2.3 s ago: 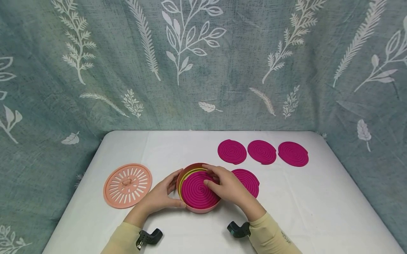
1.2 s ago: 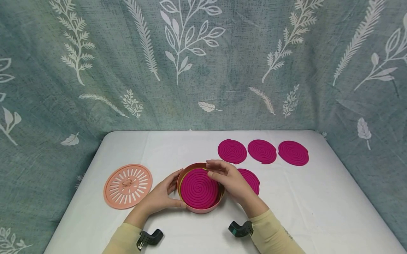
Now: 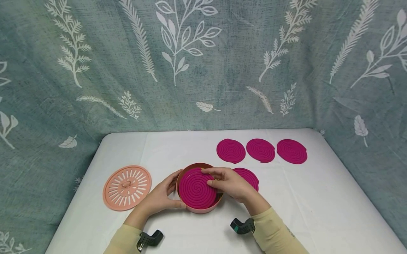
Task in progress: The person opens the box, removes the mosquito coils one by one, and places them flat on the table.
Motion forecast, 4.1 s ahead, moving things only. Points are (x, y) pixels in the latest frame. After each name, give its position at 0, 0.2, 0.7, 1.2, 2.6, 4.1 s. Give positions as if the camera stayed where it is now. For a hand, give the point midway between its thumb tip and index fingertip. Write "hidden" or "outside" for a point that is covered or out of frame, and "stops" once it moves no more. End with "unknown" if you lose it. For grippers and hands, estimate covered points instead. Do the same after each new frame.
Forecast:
magenta spiral mosquito coil: (198, 188) (198, 188) (198, 183) (200, 176) (234, 164) (270, 172)
right hand: (209, 176) (209, 175) (212, 169) (216, 163) (251, 156) (286, 167)

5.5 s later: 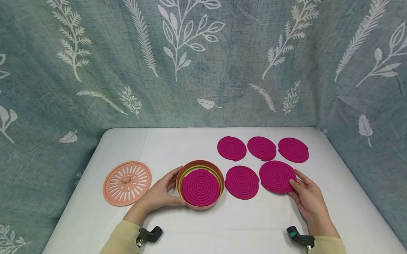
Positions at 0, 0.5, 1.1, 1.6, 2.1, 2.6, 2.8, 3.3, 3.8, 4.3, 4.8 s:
right hand: (294, 172) (294, 173) (298, 174) (300, 174) (301, 173) (301, 173) (302, 172) (292, 161) (268, 152) (241, 152) (222, 158)

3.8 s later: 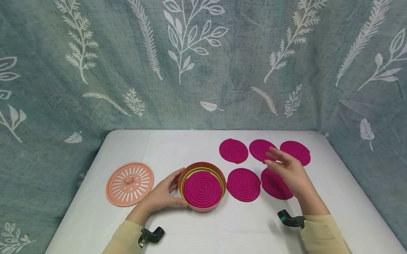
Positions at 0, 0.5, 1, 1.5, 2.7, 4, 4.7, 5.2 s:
right hand: (270, 154) (243, 154) (224, 160) (213, 166) (206, 171) (205, 168) (207, 173) (209, 172)

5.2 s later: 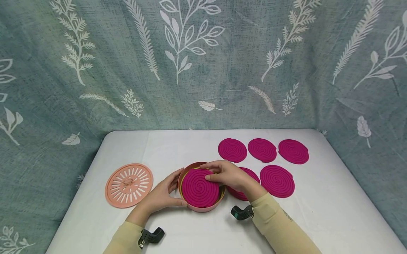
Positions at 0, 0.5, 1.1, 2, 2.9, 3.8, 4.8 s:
magenta spiral mosquito coil: (200, 188) (202, 182) (211, 176) (235, 173) (263, 173) (288, 173) (311, 177)
right hand: (207, 172) (212, 166) (222, 162) (249, 160) (278, 164) (302, 166) (325, 172)

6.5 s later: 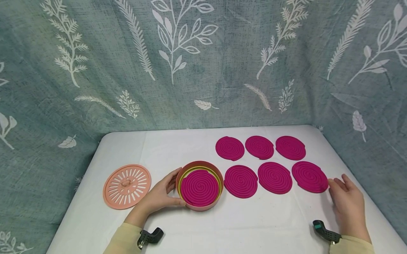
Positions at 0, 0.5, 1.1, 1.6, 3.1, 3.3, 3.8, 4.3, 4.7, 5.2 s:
right hand: (338, 174) (334, 168) (297, 153) (262, 147) (212, 163) (208, 166) (200, 172) (201, 169) (203, 165) (204, 166)

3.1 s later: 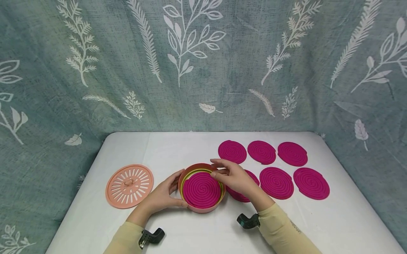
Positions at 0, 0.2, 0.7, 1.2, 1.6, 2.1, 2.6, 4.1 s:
magenta spiral mosquito coil: (202, 190) (202, 190) (202, 191) (201, 191) (201, 190) (200, 189) (201, 190) (212, 176)
right hand: (215, 166) (211, 169) (204, 174) (204, 171) (206, 167) (207, 168) (207, 173) (224, 164)

